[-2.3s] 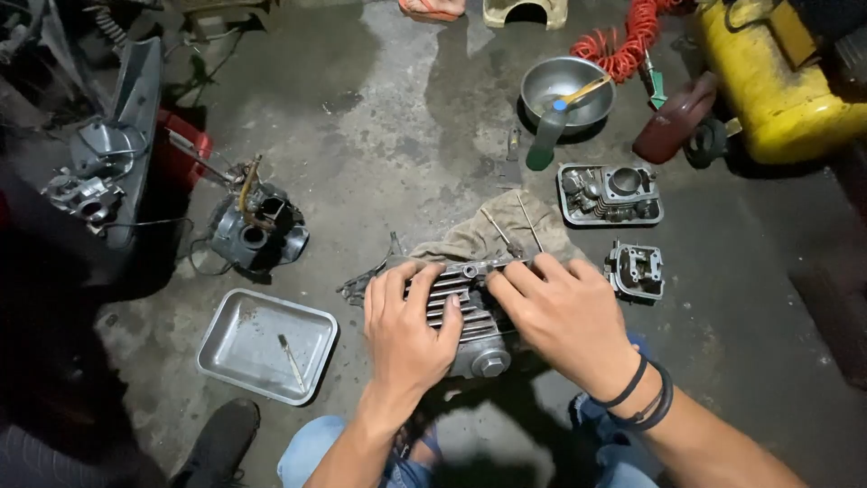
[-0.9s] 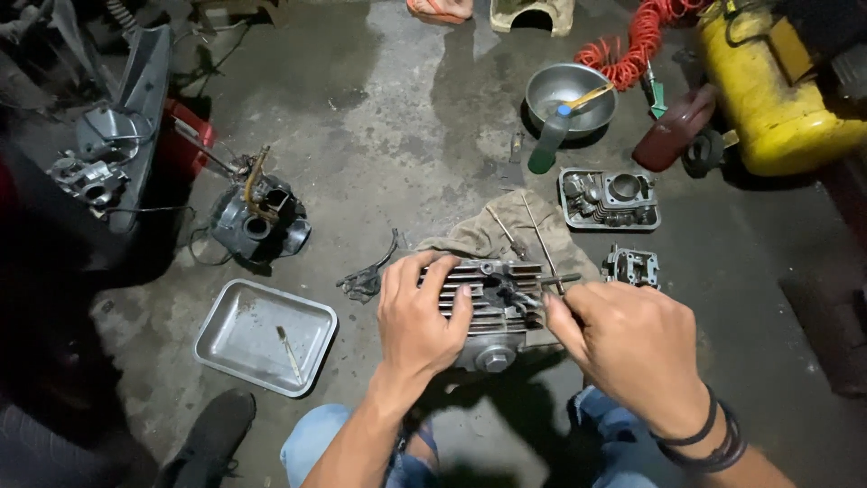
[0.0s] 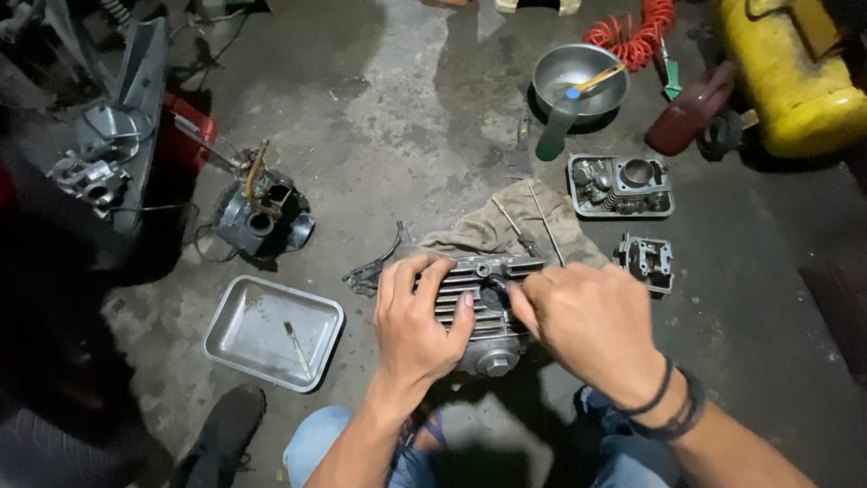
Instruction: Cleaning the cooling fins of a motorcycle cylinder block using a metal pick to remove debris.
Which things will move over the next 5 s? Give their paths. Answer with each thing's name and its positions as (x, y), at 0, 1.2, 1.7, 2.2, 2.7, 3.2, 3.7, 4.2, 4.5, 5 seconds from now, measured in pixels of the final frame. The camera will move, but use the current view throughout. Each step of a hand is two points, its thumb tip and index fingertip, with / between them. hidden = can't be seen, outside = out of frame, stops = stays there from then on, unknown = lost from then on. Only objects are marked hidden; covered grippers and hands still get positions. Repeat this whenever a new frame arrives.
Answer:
finned metal cylinder head: (485, 313) (488, 313) (463, 307) stops
bent metal pick: (507, 286) (509, 293) (546, 292) (503, 306) (494, 302) (493, 311) (493, 312) (483, 313) (490, 302) (485, 308)
left hand: (471, 295)/(457, 261) (465, 293)/(457, 262) (435, 291)/(428, 255) (440, 299)/(431, 258) stops
right hand: (517, 281)/(544, 306) (518, 295)/(543, 311) (573, 304)/(586, 289) (526, 316)/(524, 303) (512, 316)/(516, 305) (506, 325)/(524, 331) (515, 337)/(509, 310) (503, 340)/(497, 317) (510, 320)/(508, 310) (505, 341)/(499, 312)

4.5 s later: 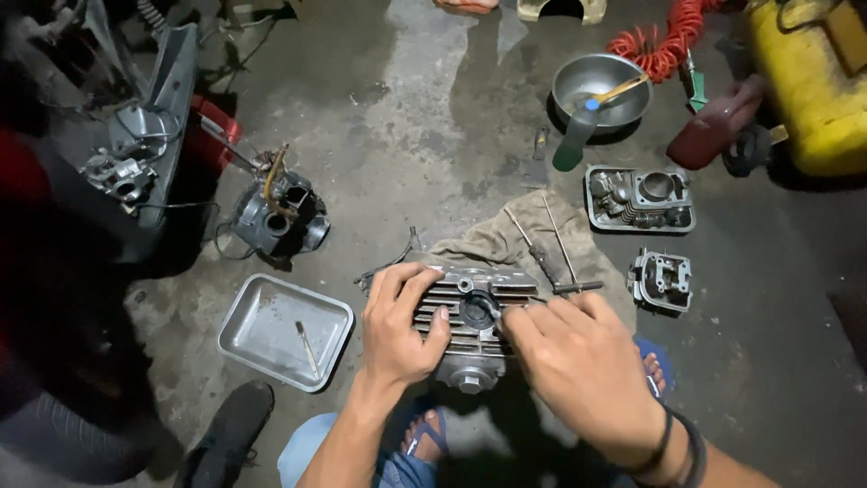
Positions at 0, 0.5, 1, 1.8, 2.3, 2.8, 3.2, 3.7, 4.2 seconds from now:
bent metal pick: (496, 314) (490, 321) (486, 315) (489, 315) (484, 317) (476, 309) (479, 311) (480, 312) (483, 302)
right hand: (515, 333)/(514, 323) (510, 354)/(505, 325) (509, 341)/(505, 326) (518, 342)/(510, 319) (506, 341)/(507, 336) (497, 333)/(498, 325) (502, 337)/(500, 329) (504, 336)/(502, 329) (507, 319)/(504, 314)

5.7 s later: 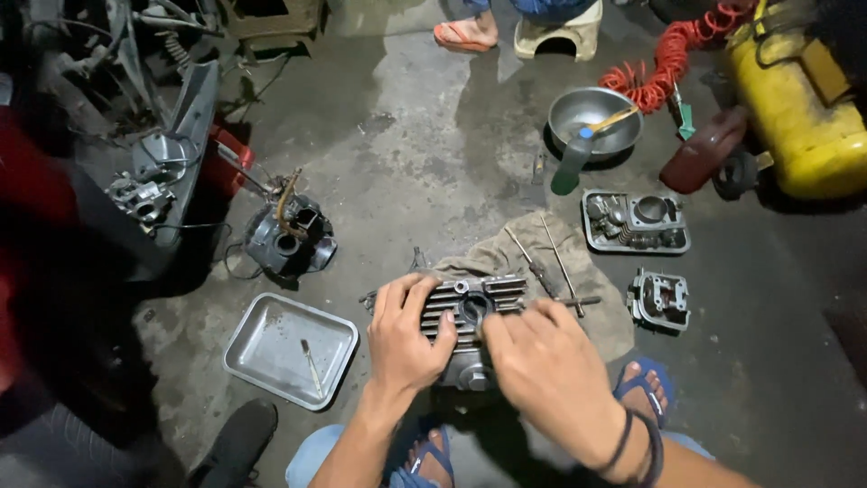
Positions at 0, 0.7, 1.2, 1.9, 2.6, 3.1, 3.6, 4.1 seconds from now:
bent metal pick: (480, 317) (488, 317) (484, 308) (488, 308) (492, 319) (494, 313) (492, 303) (498, 319)
right hand: (499, 338)/(497, 333) (509, 324)/(507, 321) (510, 335)/(495, 303) (495, 301)/(528, 314) (521, 341)/(511, 320) (503, 325)/(512, 321) (498, 293)/(529, 302) (517, 330)/(506, 304)

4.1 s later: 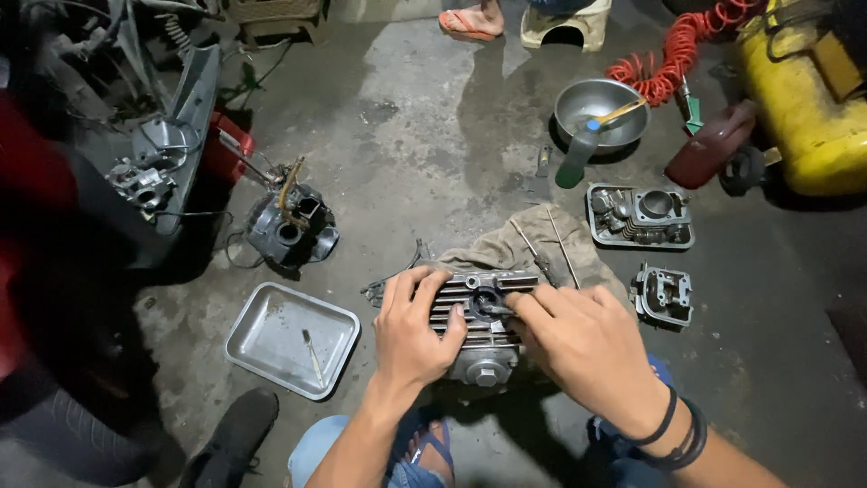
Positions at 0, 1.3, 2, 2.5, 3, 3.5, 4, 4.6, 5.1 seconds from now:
finned metal cylinder head: (478, 325) (478, 320) (479, 322) (479, 327) (495, 332) (476, 316) (499, 321) (522, 322) (534, 326)
bent metal pick: (504, 312) (498, 295) (489, 300) (568, 295) (611, 267) (616, 272) (586, 277) (611, 284) (571, 322)
left hand: (459, 310)/(450, 271) (460, 303)/(447, 267) (466, 308)/(453, 271) (466, 317)/(455, 277) (479, 324)/(479, 290) (455, 296)/(453, 261) (486, 311)/(484, 275) (517, 298)/(520, 262) (519, 303)/(530, 268)
right hand: (523, 323)/(513, 296) (508, 290)/(535, 300) (498, 297)/(534, 302) (594, 299)/(611, 308) (629, 278)/(640, 260) (639, 292)/(650, 270) (611, 296)/(614, 272) (636, 302)/(636, 282) (597, 339)/(593, 334)

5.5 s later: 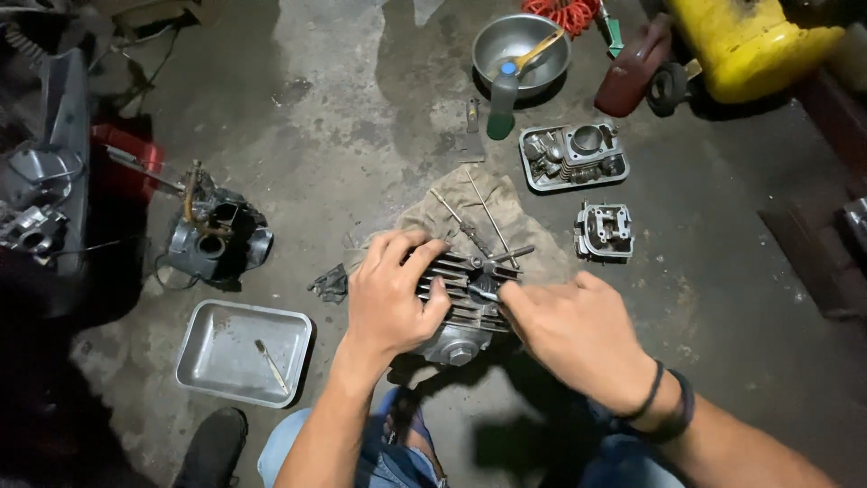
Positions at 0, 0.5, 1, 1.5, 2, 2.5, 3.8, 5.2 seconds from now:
finned metal cylinder head: (458, 301) (457, 300) (442, 300) stops
bent metal pick: (490, 296) (489, 286) (478, 272) (489, 255) (479, 264) (487, 260) (486, 262) (483, 273)
left hand: (439, 283)/(443, 243) (441, 279)/(444, 238) (442, 265)/(438, 234) stops
right hand: (513, 309)/(519, 299) (498, 292)/(525, 303) (508, 309)/(486, 272) (502, 261)/(526, 267) (502, 275)/(499, 272) (495, 269)/(526, 275) (500, 283)/(506, 268) (507, 291)/(497, 277)

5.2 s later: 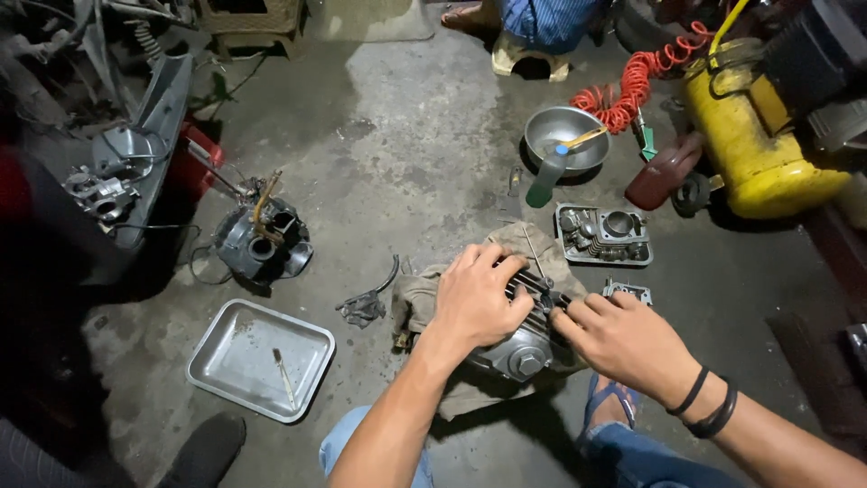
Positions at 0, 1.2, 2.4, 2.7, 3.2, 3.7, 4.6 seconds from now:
finned metal cylinder head: (515, 327) (517, 323) (514, 324) (520, 325) (516, 328) (523, 330) (537, 331)
bent metal pick: (553, 308) (556, 298) (558, 299) (556, 298) (559, 303) (563, 304) (571, 308)
right hand: (574, 327)/(565, 314) (579, 309)/(575, 310) (584, 323)/(572, 316) (572, 322)/(569, 311) (575, 323)/(575, 323) (579, 315)/(586, 323) (589, 321)/(586, 324)

